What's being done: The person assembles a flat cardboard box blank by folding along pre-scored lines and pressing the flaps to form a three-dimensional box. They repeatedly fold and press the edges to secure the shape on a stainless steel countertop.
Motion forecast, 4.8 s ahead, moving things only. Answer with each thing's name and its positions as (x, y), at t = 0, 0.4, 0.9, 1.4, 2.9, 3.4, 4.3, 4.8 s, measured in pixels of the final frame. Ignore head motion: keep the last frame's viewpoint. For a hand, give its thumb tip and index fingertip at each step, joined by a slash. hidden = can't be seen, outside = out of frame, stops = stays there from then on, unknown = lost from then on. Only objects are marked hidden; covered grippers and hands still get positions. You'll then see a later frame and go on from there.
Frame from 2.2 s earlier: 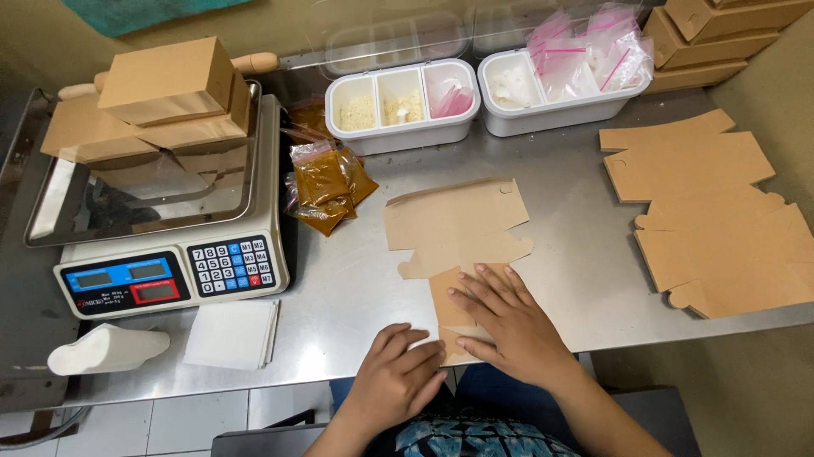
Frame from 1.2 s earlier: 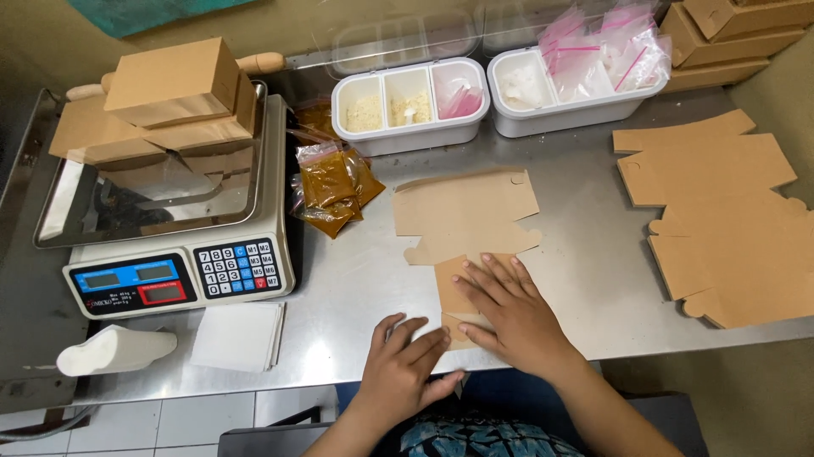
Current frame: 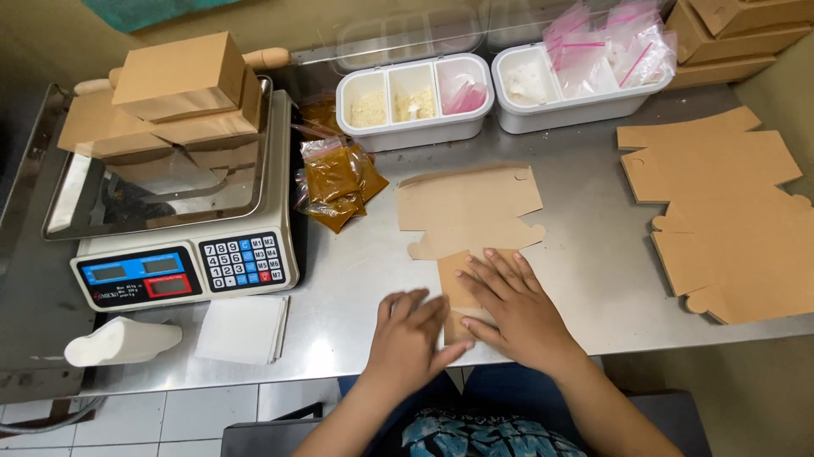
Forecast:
left hand: (471, 346)/(445, 305) (481, 350)/(448, 289) (481, 355)/(452, 299) (486, 389)/(456, 327) (468, 332)/(444, 294) (476, 382)/(450, 334) (532, 325)/(508, 239) (524, 316)/(513, 255)
right hand: (463, 321)/(459, 273) (464, 321)/(459, 273) (465, 321)/(459, 273) (465, 322)/(459, 280) (464, 320)/(460, 276) (466, 324)/(463, 281) (467, 328)/(466, 278) (527, 313)/(533, 270)

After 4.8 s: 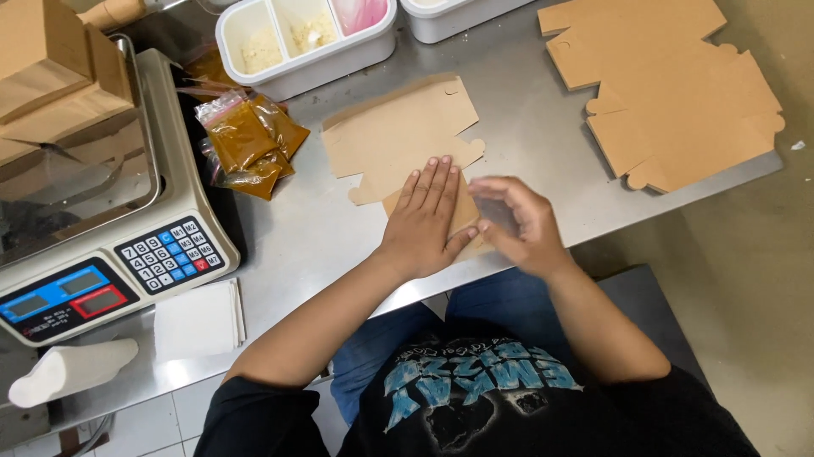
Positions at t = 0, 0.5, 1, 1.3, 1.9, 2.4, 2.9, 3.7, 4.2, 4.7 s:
right hand: (477, 227)/(474, 181) (450, 278)/(465, 219) (478, 187)/(510, 127) (494, 130)/(500, 106) (457, 171)/(463, 127) (477, 220)/(499, 172) (450, 147)/(472, 104) (476, 218)/(507, 172) (449, 147)/(469, 104) (468, 216)/(486, 172)

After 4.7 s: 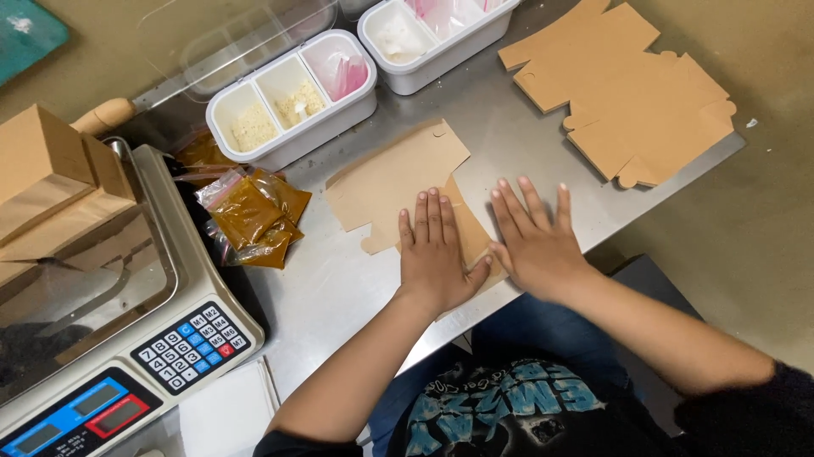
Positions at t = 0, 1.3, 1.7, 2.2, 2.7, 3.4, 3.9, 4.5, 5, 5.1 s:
right hand: (490, 242)/(495, 197) (447, 178)/(451, 141) (507, 260)/(510, 219) (459, 190)/(461, 153) (504, 249)/(497, 200) (491, 242)/(490, 204) (466, 199)/(467, 162) (509, 261)/(505, 211) (455, 188)/(454, 146) (463, 203)/(459, 158)

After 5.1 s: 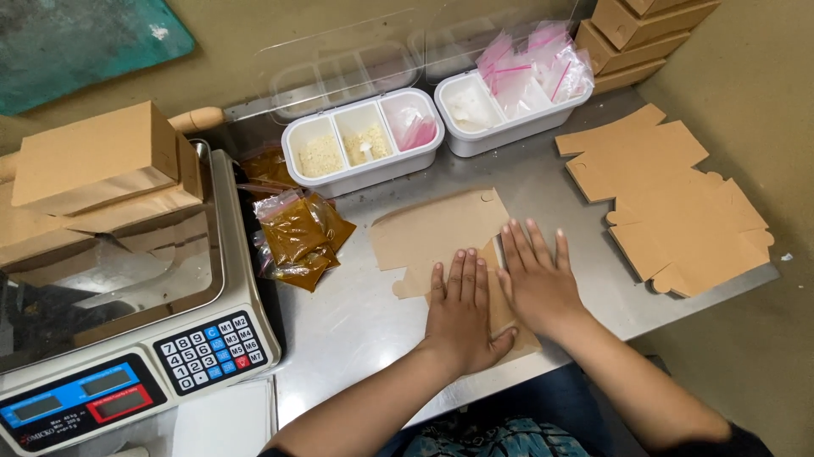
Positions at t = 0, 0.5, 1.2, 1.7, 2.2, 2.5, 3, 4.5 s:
brown cardboard box blank: (455, 269) (454, 269) (458, 270) (456, 269) (467, 270) (473, 267) (473, 268) (466, 268)
left hand: (517, 330)/(483, 263) (515, 330)/(481, 263) (519, 332)/(483, 267) (518, 331)/(484, 267) (507, 339)/(484, 263) (452, 344)/(440, 304) (472, 349)/(463, 320) (480, 399)/(457, 349)
right hand: (499, 270)/(506, 228) (514, 301)/(517, 255) (534, 326)/(534, 286) (493, 268)/(496, 234) (494, 310)/(483, 266) (494, 306)/(483, 265) (473, 355)/(463, 286) (460, 349)/(442, 273)

